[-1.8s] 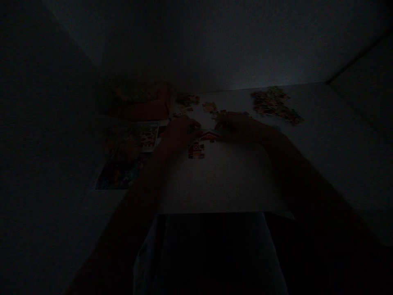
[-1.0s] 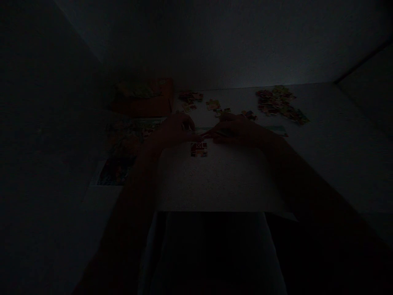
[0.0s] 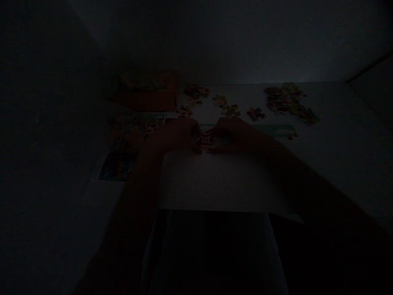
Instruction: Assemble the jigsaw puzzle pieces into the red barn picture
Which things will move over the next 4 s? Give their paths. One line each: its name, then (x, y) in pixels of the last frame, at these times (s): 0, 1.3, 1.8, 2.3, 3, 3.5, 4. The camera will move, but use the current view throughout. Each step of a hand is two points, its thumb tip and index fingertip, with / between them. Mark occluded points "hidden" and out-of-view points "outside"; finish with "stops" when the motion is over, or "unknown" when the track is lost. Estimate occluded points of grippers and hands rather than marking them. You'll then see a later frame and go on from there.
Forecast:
red and orange knobbed puzzle piece: (255, 114) hidden hidden hidden (221, 105) (253, 106) (253, 111)
left hand: (198, 152)/(197, 137) (191, 119)/(188, 115) (191, 129)/(183, 118) (190, 118)/(185, 111) (198, 104)/(194, 109) (190, 109)/(185, 112) (188, 121)/(182, 113)
right hand: (210, 151)/(210, 138) (226, 129)/(222, 124) (232, 118)/(231, 116) (231, 120)/(228, 118) (229, 104)/(223, 99) (255, 91)/(253, 90) (249, 103)/(252, 99)

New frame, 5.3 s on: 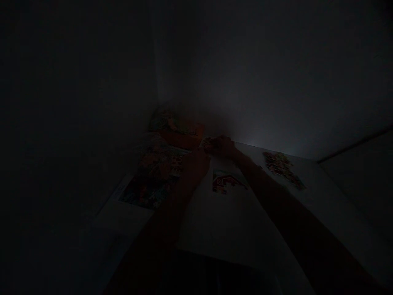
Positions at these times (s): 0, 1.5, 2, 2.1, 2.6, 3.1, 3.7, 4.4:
dark brown and green puzzle piece: hidden (234, 164) (218, 137) (212, 128) (214, 124) (216, 129) (221, 134) (230, 143)
red straight-edged puzzle piece: hidden (260, 163) (261, 162) (260, 162) (264, 157) (261, 156) (266, 144) (258, 147)
left hand: (209, 156)/(203, 155) (231, 160)/(225, 167) unknown
right hand: (208, 150)/(212, 142) (259, 161)/(258, 158) (264, 158)/(263, 154) (262, 159)/(262, 154) (271, 156)/(272, 158) (269, 157)/(266, 158) (268, 158)/(268, 146) (263, 160)/(261, 148)

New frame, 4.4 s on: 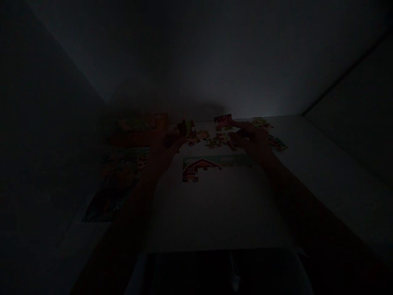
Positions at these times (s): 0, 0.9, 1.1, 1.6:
red and orange knobbed puzzle piece: (233, 144) (233, 144) (235, 144) (224, 141)
dark brown and green puzzle piece: (186, 129) (180, 133) (179, 133) (175, 143)
red straight-edged puzzle piece: (223, 122) (245, 126) (246, 126) hidden
right hand: (228, 135)/(226, 123) (233, 140)/(231, 131) (232, 147)/(235, 142) (227, 142)/(232, 138)

